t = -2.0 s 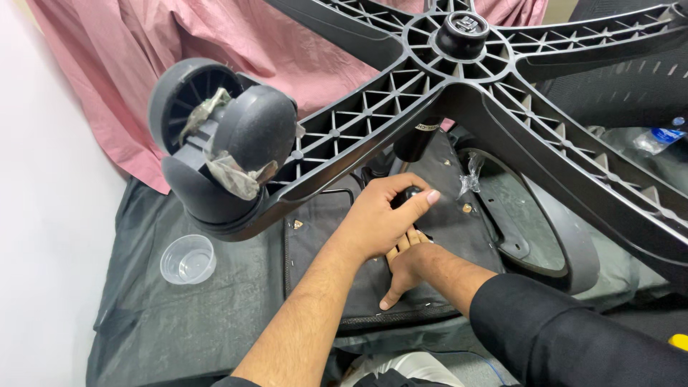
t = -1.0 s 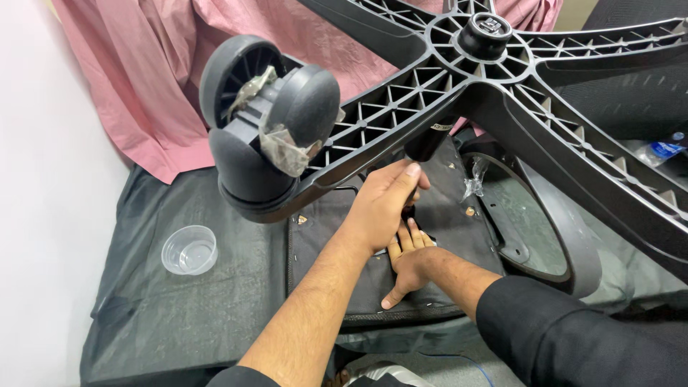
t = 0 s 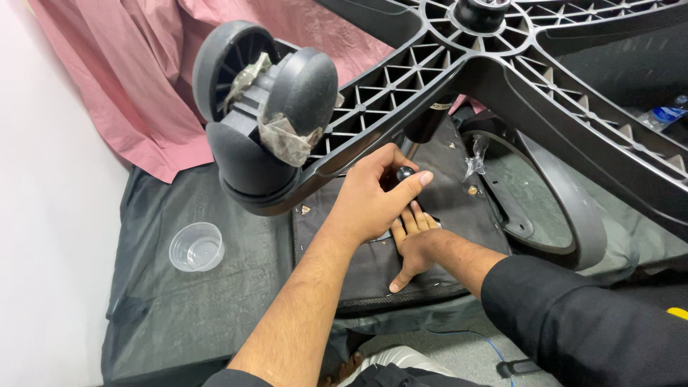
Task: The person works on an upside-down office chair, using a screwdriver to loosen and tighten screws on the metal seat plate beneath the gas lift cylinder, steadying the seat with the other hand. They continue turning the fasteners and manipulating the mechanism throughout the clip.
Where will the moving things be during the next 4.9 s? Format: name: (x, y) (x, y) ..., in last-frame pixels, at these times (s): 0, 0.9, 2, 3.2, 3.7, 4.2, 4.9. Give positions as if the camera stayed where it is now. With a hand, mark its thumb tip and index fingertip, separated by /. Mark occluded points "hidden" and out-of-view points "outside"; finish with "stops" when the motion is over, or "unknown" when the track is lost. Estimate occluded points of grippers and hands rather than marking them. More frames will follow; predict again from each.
black-handled screwdriver: (402, 177) (391, 176) (398, 169) (384, 171) (395, 170) (417, 178) (393, 172)
left hand: (428, 179)/(411, 177) (426, 167)/(409, 178) (421, 177)/(406, 167) (421, 162)/(404, 178) (419, 163)/(417, 172) (452, 190)/(403, 184) (431, 165)/(409, 177)

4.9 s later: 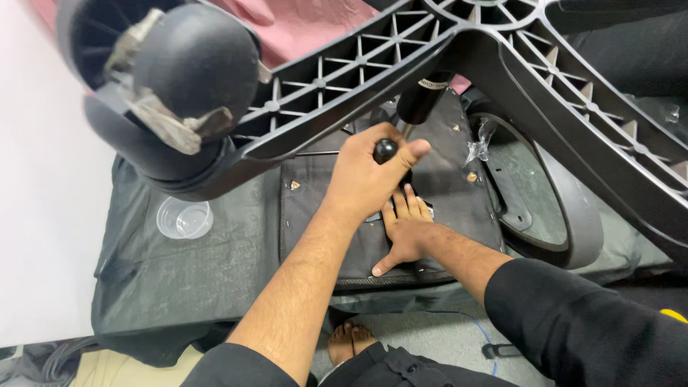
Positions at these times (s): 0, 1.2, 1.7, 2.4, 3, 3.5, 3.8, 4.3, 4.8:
black-handled screwdriver: (385, 153) (382, 146) (380, 153) (371, 166) (375, 155) (373, 162) (372, 181) (363, 174) (362, 172)
left hand: (424, 149)/(402, 159) (393, 147)/(400, 143) (407, 136)/(400, 149) (397, 118)/(380, 147) (411, 133)/(396, 166) (395, 130)/(399, 148) (392, 130)/(388, 164) (391, 130)/(375, 150) (366, 123)/(371, 148)

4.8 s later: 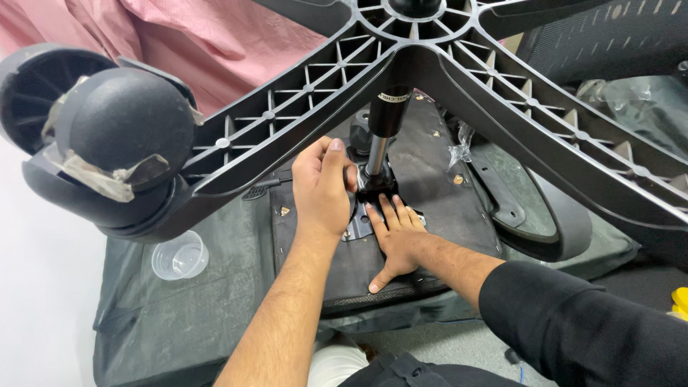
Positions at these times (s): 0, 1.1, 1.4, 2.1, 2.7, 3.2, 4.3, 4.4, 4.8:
black-handled screwdriver: (341, 188) (349, 193) (348, 201) (346, 198) (346, 173) (348, 172) (345, 175) (344, 175) (342, 180)
left hand: (337, 141)/(347, 164) (364, 147)/(362, 172) (367, 151)/(357, 182) (359, 154)/(356, 174) (369, 154)/(367, 172) (375, 157)/(365, 179) (362, 134)/(365, 169) (362, 137)/(364, 172) (362, 136)/(362, 158)

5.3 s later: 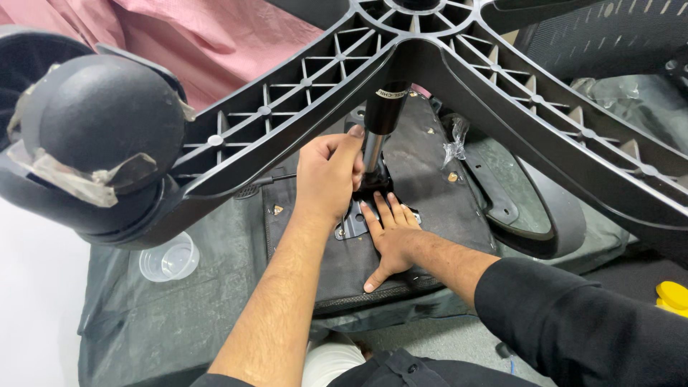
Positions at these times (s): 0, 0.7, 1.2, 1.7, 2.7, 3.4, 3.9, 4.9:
black-handled screwdriver: (339, 183) (356, 176) (335, 186) (337, 186) (334, 180) (332, 186) (323, 177) (358, 175)
left hand: (358, 133)/(355, 171) (355, 126)/(368, 163) (349, 137)/(353, 159) (344, 135)/(346, 155) (344, 128)/(341, 153) (342, 128)/(345, 166) (342, 144)/(342, 166) (365, 134)/(380, 161)

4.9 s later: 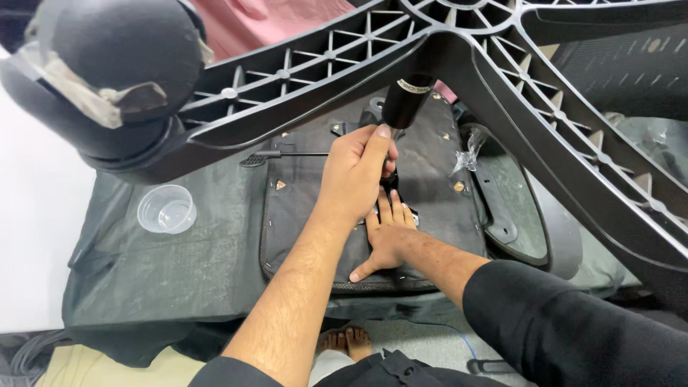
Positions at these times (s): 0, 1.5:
black-handled screwdriver: (371, 167) (360, 153)
left hand: (386, 126)/(395, 156) (392, 133)/(380, 153)

